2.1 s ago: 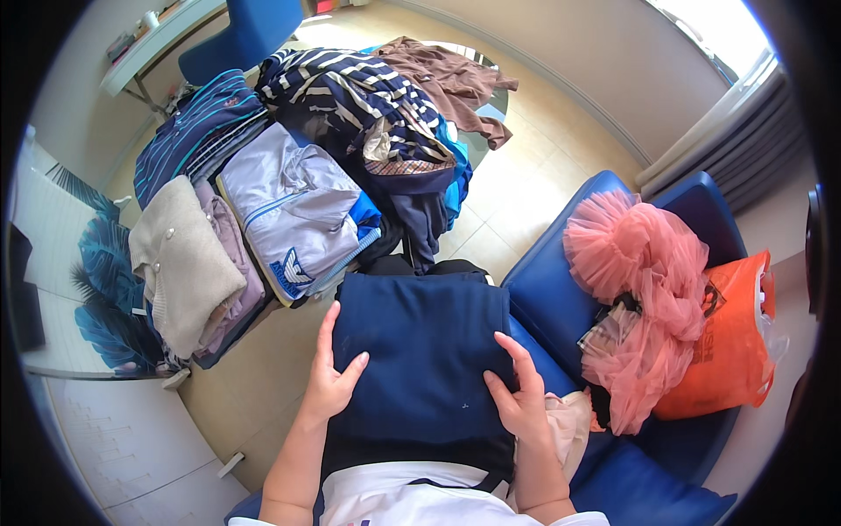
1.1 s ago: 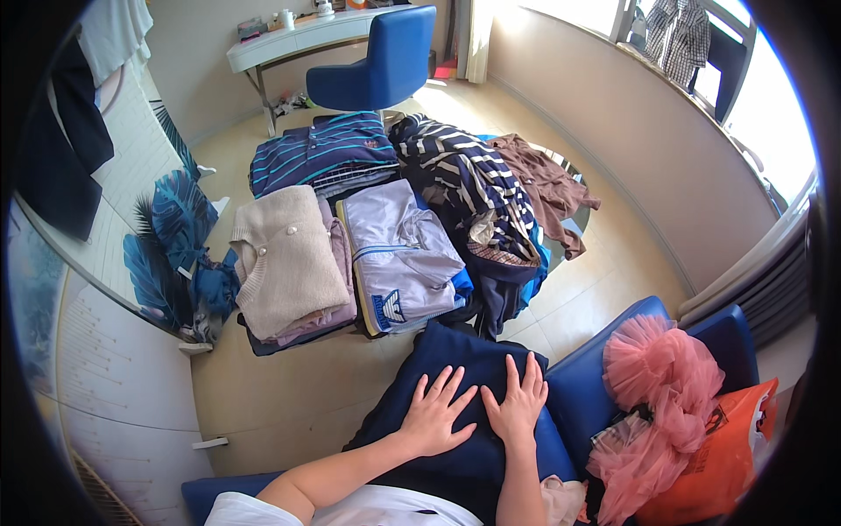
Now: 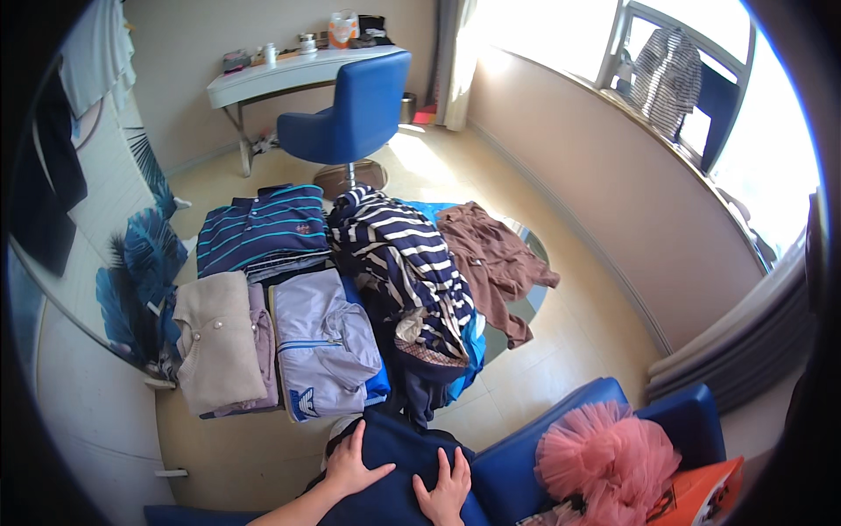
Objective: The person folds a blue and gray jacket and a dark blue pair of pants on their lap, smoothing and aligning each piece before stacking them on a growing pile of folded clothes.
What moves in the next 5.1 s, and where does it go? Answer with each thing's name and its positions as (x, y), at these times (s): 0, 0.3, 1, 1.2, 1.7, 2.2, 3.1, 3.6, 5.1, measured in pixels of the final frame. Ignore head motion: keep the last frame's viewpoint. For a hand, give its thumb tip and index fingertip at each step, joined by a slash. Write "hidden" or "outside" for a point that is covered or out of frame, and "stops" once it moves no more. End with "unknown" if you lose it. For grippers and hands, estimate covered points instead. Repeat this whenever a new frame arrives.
folded dark blue pants: (405, 467) (405, 467) (392, 484) (386, 482) (376, 487) (198, 326) (214, 329) (233, 330) (229, 339)
left hand: (392, 466)/(359, 420) (397, 471)/(362, 428) (374, 467)/(338, 437) (366, 480)/(337, 460) (350, 493)/(369, 460) (150, 339)/(163, 320) (173, 302)/(167, 269) (246, 310)/(229, 276) (236, 298)/(224, 273)
right hand: (415, 478)/(441, 450) (419, 473)/(442, 445) (439, 504)/(458, 495) (426, 503)/(441, 493) (453, 518)/(453, 497) (247, 320)/(270, 296) (200, 354)/(206, 319) (199, 374)/(209, 343) (283, 460)/(285, 438)

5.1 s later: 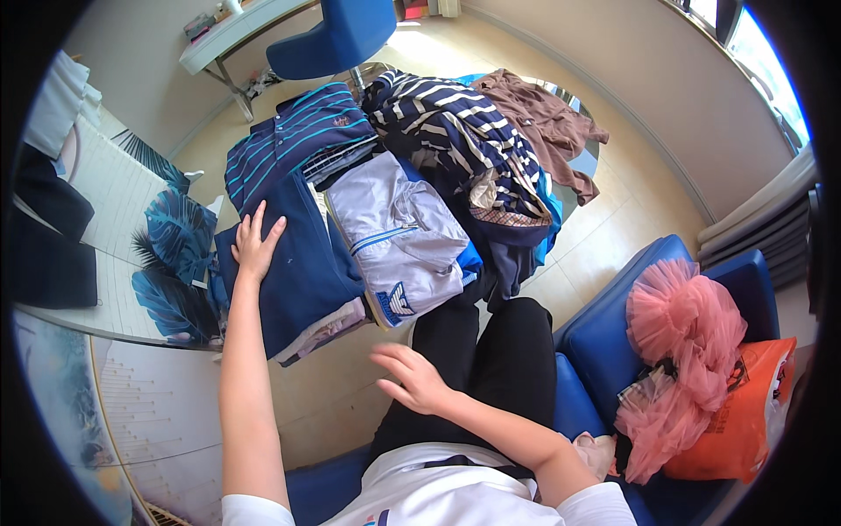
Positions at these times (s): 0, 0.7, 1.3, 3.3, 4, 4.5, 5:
folded dark blue pants: (286, 270) (278, 265) (264, 256) hidden hidden hidden (228, 412)
folded beige knit cardigan: (293, 281) (293, 281) (293, 281) (281, 278) (271, 277) (343, 193) (388, 224)
left hand: (283, 221)/(262, 203) (324, 300)/(293, 239) (255, 273)/(256, 261) unknown
right hand: (382, 382)/(378, 356) (442, 350)/(440, 357) (454, 348)/(451, 355) (310, 258)/(336, 252) (285, 276)/(301, 229) (385, 190)/(385, 156) (400, 228)/(421, 166)

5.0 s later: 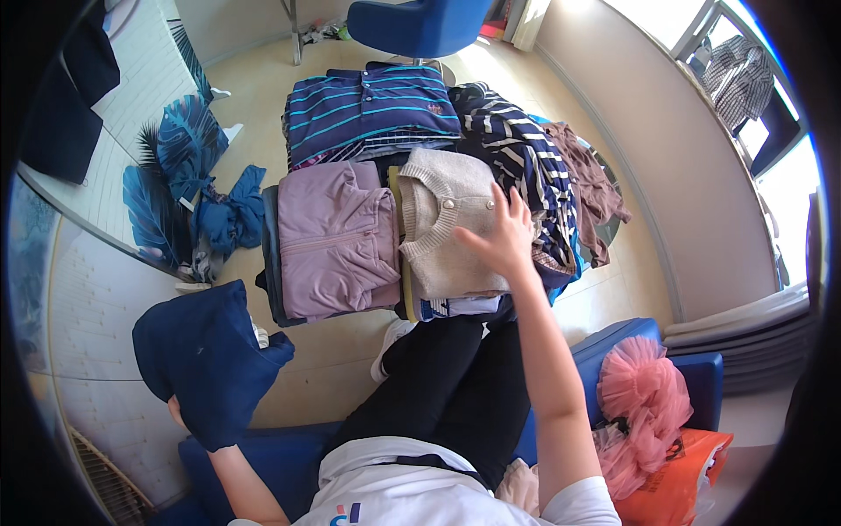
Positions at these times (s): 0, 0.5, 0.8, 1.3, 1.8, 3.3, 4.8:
folded dark blue pants: (208, 358) (225, 318) (288, 187) (343, 230) (342, 225) (347, 235) (347, 235)
navy and white striped top: (523, 160) (523, 160) (523, 160) (523, 160) (523, 160) (523, 160) (611, 309)
left hand: (169, 396)/(187, 369) (168, 342)/(190, 310) (222, 225)/(257, 204) (288, 250)/(305, 249) (292, 232)/(279, 193) (515, 361)/(530, 343) (574, 483)/(582, 480)
right hand: (459, 231)/(497, 184) (411, 247)/(434, 205) (415, 244)/(438, 205) (426, 228)/(445, 203) (347, 273)/(362, 239) (568, 411)/(577, 403) (625, 394)/(624, 373)

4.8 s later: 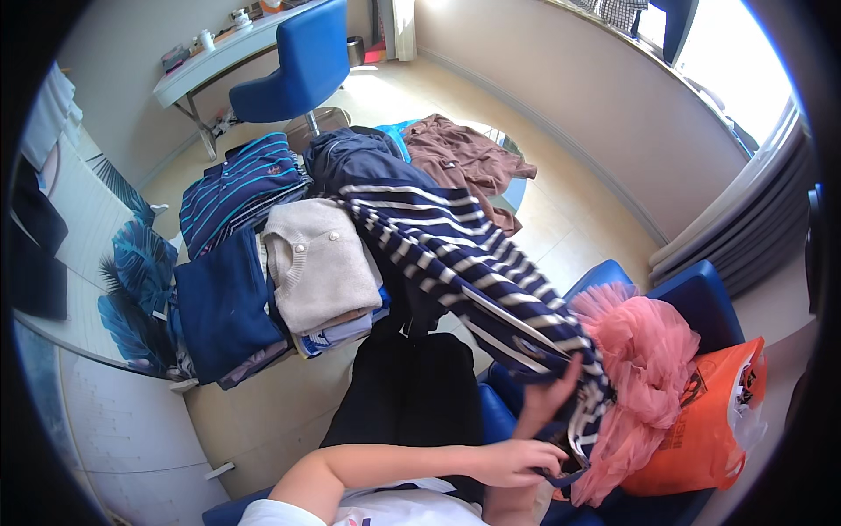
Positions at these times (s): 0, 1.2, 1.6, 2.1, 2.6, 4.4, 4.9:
navy and white striped top: (480, 283) (542, 450) (470, 434) (522, 441) (522, 441) (430, 473) (410, 461)
left hand: (538, 478)/(549, 472) (458, 482)/(457, 471) (346, 262)/(324, 238) (332, 266)/(302, 262) (339, 261)/(311, 246) (291, 399)/(340, 407) (329, 453)/(335, 436)
right hand: (578, 359)/(567, 337) (512, 461)/(523, 452) (475, 405)/(489, 387) (359, 251)/(378, 241) (333, 231)/(347, 208) (389, 504)/(390, 477) (495, 466)/(505, 444)

